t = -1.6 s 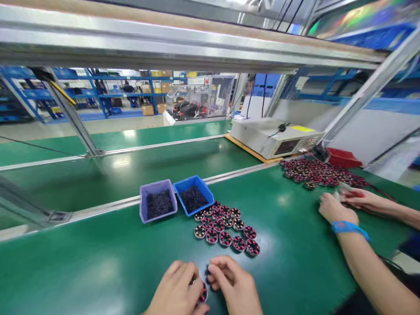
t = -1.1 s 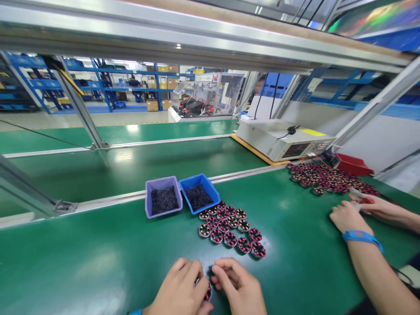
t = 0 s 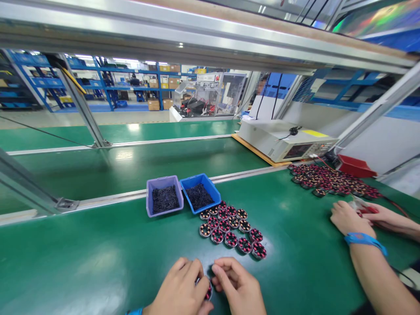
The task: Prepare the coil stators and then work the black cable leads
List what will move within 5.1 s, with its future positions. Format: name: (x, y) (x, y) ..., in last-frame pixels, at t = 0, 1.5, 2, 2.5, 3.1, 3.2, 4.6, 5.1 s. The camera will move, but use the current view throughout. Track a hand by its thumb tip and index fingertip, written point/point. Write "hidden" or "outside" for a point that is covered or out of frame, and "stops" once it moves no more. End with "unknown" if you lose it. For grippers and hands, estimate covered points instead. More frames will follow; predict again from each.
pink-wound coil stator: (207, 290) (206, 292) (201, 292) (115, 179) (32, 186) stops
copper-wound coil stator: (205, 230) (205, 230) (205, 230) (205, 230) (205, 230) (205, 232) (184, 286) (183, 287)
left hand: (212, 295)/(205, 285) (206, 293)/(203, 286) (211, 306)/(203, 260) (124, 180)/(117, 182) (192, 229)/(197, 225) (204, 238)/(206, 233) (185, 293)/(186, 280) (190, 296)/(185, 282)
right hand: (213, 264)/(212, 266) (214, 276)/(207, 284) unknown

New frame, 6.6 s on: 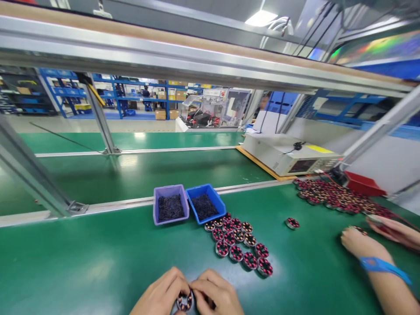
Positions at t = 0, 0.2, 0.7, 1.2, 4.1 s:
copper-wound coil stator: (184, 300) (178, 296) hidden hidden (117, 197)
pink-wound coil stator: hidden hidden (208, 279) (203, 294) (130, 187)
left hand: (174, 307)/(185, 301) (180, 288)/(199, 269) (203, 289)/(201, 272) (199, 306)/(197, 284) (169, 205)/(171, 201)
right hand: (196, 285)/(186, 288) (216, 270)/(208, 269) unknown

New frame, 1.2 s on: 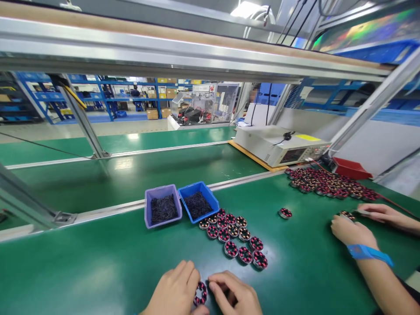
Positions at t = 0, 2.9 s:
pink-wound coil stator: (199, 293) (114, 193)
left hand: (197, 305)/(194, 283) (159, 207)/(161, 202)
right hand: (208, 279)/(203, 283) (264, 253)/(252, 249)

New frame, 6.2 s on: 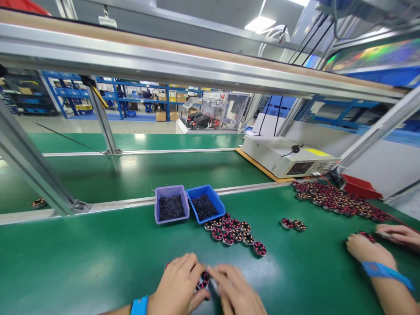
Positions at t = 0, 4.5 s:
left hand: (205, 290)/(204, 269) (152, 178)/(151, 172)
right hand: (220, 266)/(205, 253) (196, 194)/(199, 196)

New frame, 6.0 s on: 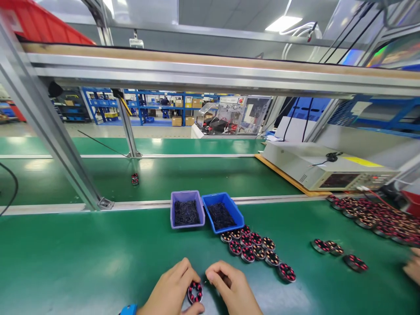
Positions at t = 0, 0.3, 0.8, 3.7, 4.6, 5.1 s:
pink-wound coil stator: (195, 292) (194, 293) (195, 292) hidden hidden (39, 183)
pink-wound coil stator: (248, 255) (248, 255) (248, 255) (204, 290) (180, 263) (180, 263)
left hand: (191, 305)/(198, 284) (193, 307)/(198, 285) (194, 307)/(198, 285) (209, 307)/(210, 276) outside/(204, 289) outside/(203, 289)

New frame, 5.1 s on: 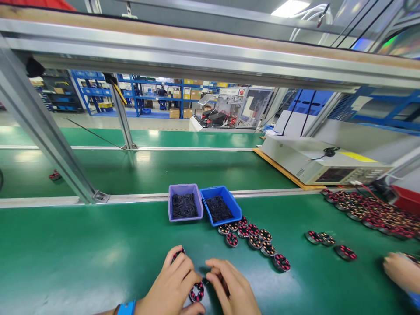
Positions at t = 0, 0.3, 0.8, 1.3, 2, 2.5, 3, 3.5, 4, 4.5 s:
pink-wound coil stator: (197, 292) (196, 292) (196, 292) (197, 291) (182, 295) (179, 293) stops
short black cable leads: hidden hidden hidden (203, 279) (195, 276) (193, 279) (191, 281) (191, 279) (191, 280) (189, 282)
left hand: (207, 306)/(201, 279) (208, 307)/(200, 278) (208, 305)/(200, 278) (209, 310)/(199, 279) (191, 293)/(187, 283) (187, 296)/(183, 282) (182, 296)/(183, 283) (183, 297)/(183, 283) stops
right hand: (212, 270)/(205, 263) (212, 269)/(204, 264) (212, 269)/(206, 267) (210, 272)/(202, 268) (209, 268)/(207, 272) (198, 268)/(195, 269) (192, 273)/(191, 277) (191, 272)/(191, 276) (191, 275)/(191, 277) (190, 278)/(189, 283)

